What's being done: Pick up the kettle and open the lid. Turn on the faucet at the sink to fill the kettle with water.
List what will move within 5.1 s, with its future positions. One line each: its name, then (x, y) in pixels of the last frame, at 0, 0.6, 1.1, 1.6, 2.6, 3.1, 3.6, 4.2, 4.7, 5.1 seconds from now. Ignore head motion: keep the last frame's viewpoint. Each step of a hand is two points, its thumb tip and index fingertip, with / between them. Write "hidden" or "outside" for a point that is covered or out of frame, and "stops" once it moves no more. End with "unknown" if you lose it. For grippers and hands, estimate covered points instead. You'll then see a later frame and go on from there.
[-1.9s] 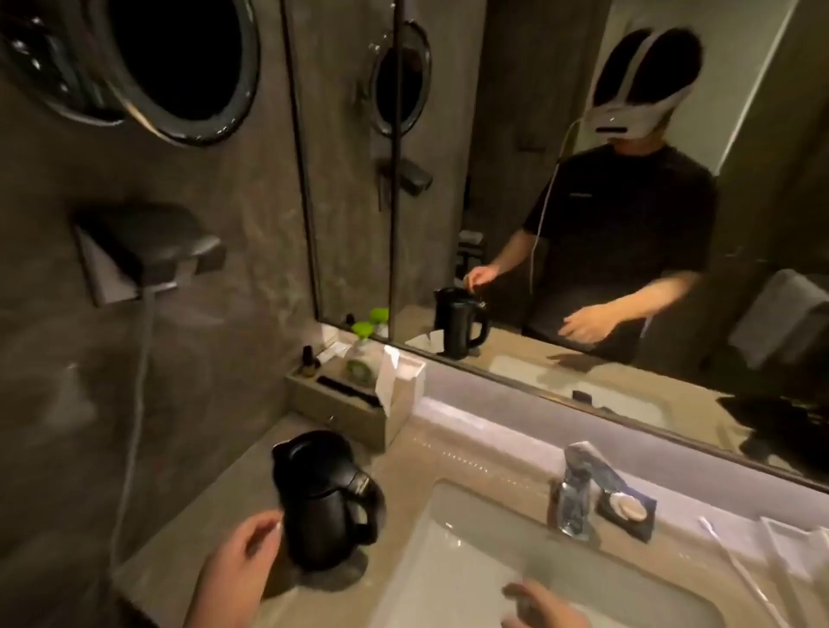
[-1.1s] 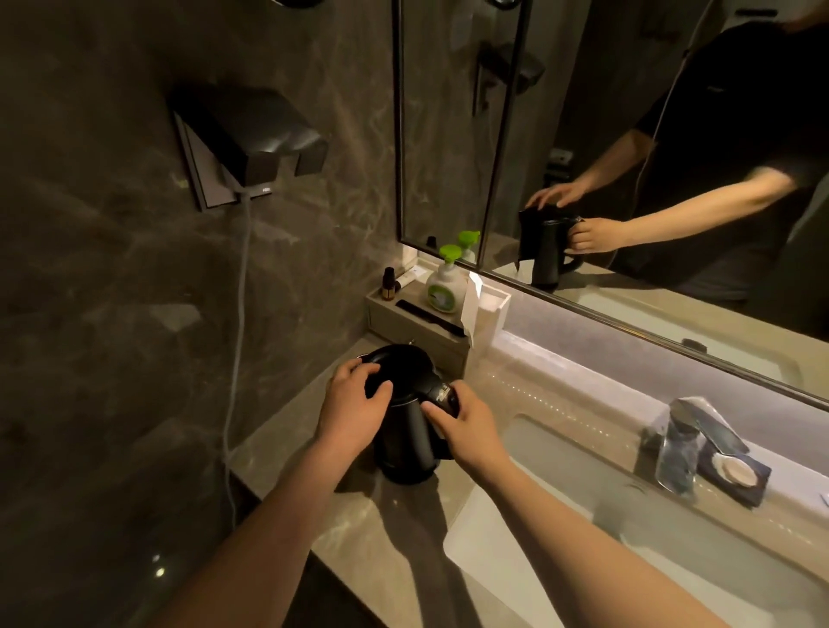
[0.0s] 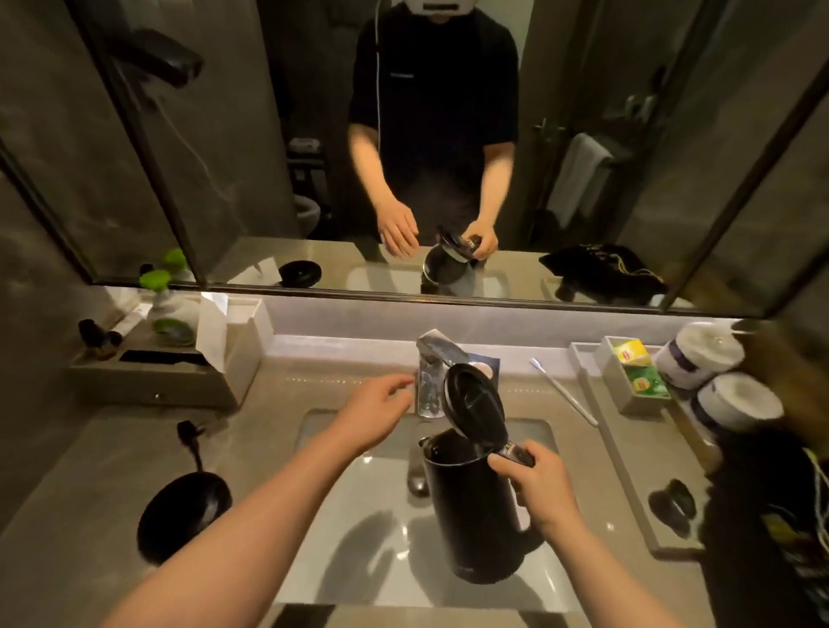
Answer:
black electric kettle: (471, 499) (456, 475) (449, 467) (443, 462) stops
left hand: (411, 393)/(417, 376) (452, 374)/(458, 349) (452, 358)/(453, 350) (446, 353)/(448, 348) (433, 365)/(446, 338) (431, 369)/(445, 338) stops
right hand: (488, 461)/(507, 470) (484, 454)/(500, 457) (479, 443)/(492, 447) (474, 439)/(488, 443) (473, 439)/(484, 443) (472, 439)/(482, 444) stops

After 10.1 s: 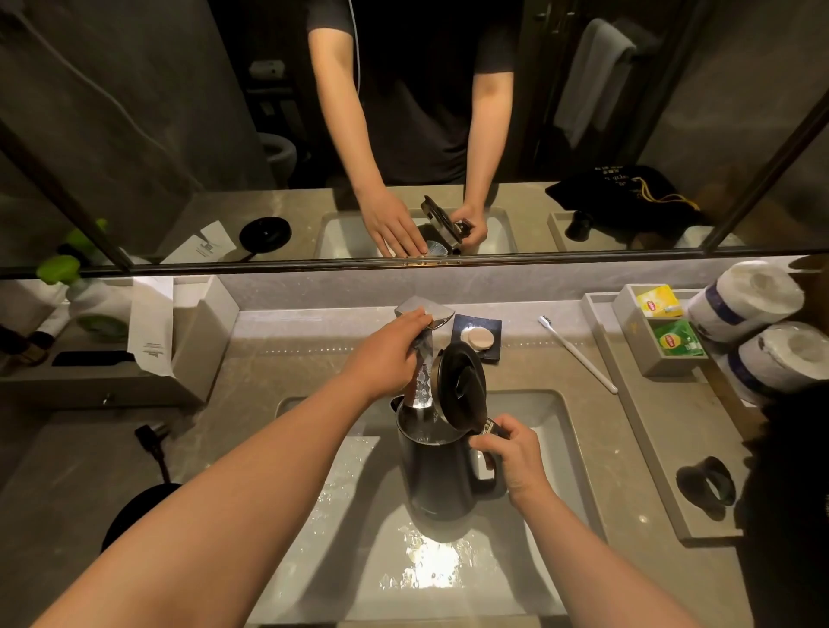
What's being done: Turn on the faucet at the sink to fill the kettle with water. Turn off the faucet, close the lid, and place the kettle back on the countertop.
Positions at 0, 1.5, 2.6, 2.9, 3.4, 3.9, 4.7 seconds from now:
black electric kettle: (438, 457) (439, 458) (437, 461) (447, 469) (492, 506) (488, 475) (263, 492)
left hand: (412, 348)/(427, 309) (405, 347)/(432, 315) (402, 358)/(441, 335) (436, 346)/(441, 326) (472, 394)/(486, 372) (435, 383)/(453, 358) (169, 436)/(202, 426)
right hand: (469, 443)/(488, 448) (471, 446)/(490, 446) (469, 449)/(489, 447) (479, 457)/(500, 453) (535, 498)/(556, 492) (558, 476)/(565, 455) (303, 470)/(341, 442)

